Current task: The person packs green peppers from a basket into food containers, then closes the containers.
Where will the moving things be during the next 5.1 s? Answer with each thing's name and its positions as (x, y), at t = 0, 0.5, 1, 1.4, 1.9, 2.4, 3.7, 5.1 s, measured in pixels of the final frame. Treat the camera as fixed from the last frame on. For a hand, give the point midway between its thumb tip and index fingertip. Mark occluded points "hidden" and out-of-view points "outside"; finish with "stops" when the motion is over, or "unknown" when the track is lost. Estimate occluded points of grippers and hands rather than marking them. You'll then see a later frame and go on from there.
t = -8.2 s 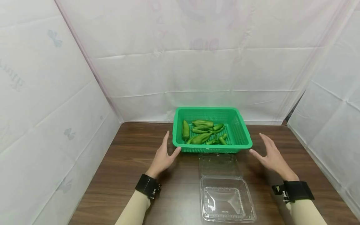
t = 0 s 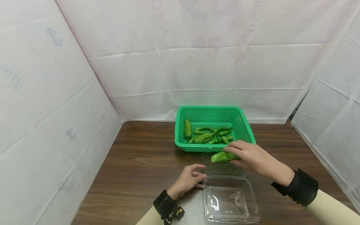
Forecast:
large green pepper: (224, 157) (223, 173) (221, 182) (220, 186) stops
right hand: (224, 159) (223, 175) (221, 185) (218, 189) (218, 191) (219, 191) (218, 191) (218, 188)

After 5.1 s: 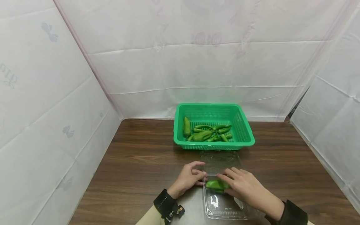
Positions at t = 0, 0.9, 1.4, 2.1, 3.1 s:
left hand: (201, 170) (191, 161) (183, 144) (177, 136) (177, 135)
right hand: (217, 186) (217, 181) (215, 177) (214, 169) (213, 141)

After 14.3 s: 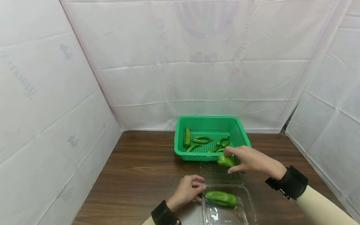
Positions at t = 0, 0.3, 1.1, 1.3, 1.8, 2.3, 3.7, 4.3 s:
large green pepper with curved stem: (227, 161) (227, 169) (225, 199) (225, 201) (224, 206) (222, 209) (223, 207) (228, 210)
right hand: (222, 167) (221, 176) (219, 204) (218, 206) (216, 211) (215, 214) (215, 212) (217, 206)

